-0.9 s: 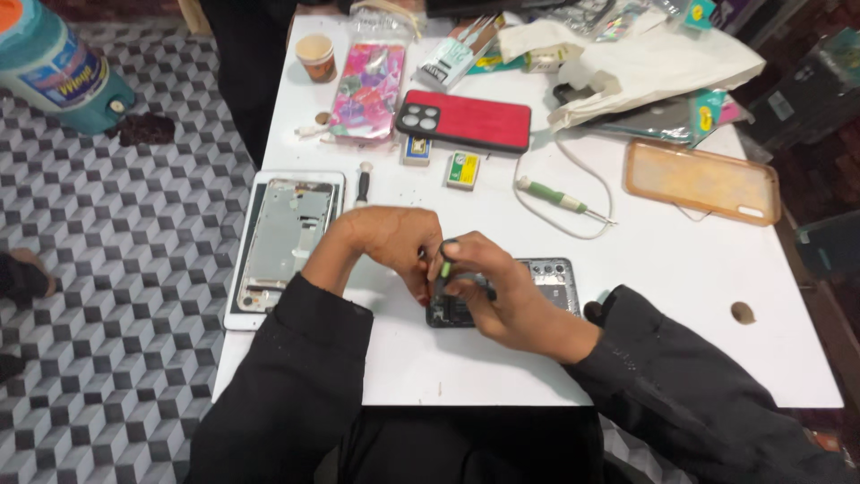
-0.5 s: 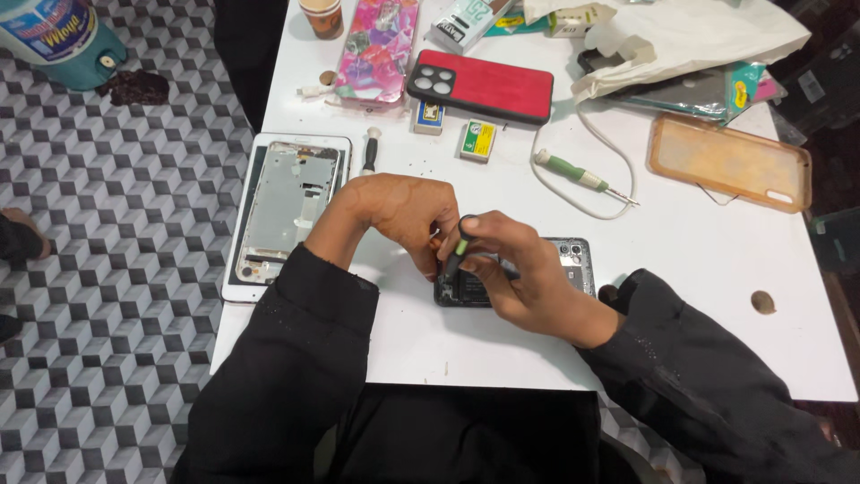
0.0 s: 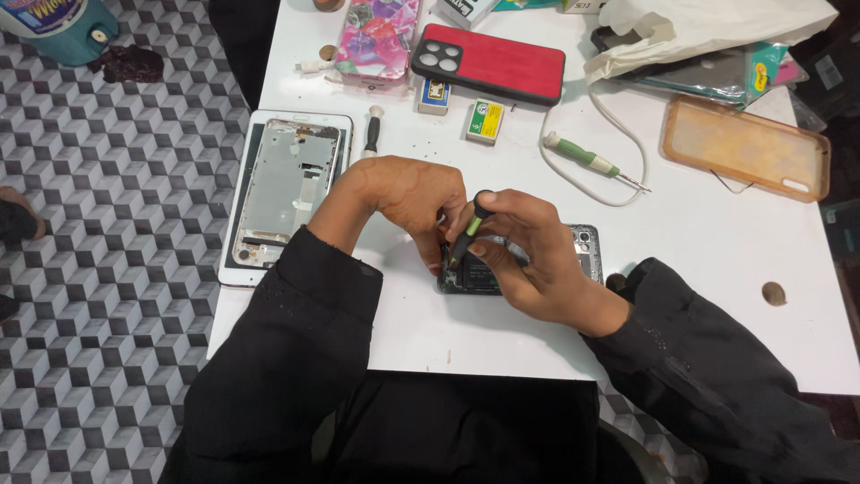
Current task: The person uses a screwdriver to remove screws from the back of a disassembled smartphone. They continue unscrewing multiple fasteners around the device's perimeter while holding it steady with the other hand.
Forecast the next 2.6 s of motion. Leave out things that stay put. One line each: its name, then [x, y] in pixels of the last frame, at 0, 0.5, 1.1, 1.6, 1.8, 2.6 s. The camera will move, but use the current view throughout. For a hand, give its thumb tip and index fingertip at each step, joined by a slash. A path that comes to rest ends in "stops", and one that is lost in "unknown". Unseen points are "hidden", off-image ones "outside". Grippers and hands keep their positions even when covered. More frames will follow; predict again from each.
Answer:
black precision screwdriver with green band: [469, 233] [466, 233] [470, 231] [473, 231] [473, 231] [534, 176]
left hand: [431, 273]/[443, 258] [432, 275]/[442, 256] [432, 278]/[444, 261] [435, 279]/[448, 266] [436, 277]/[450, 267] [413, 169]/[421, 155]
right hand: [474, 246]/[483, 199] [474, 245]/[482, 199] [475, 245]/[487, 200] [478, 245]/[495, 201] [478, 245]/[494, 201] [529, 186]/[560, 153]

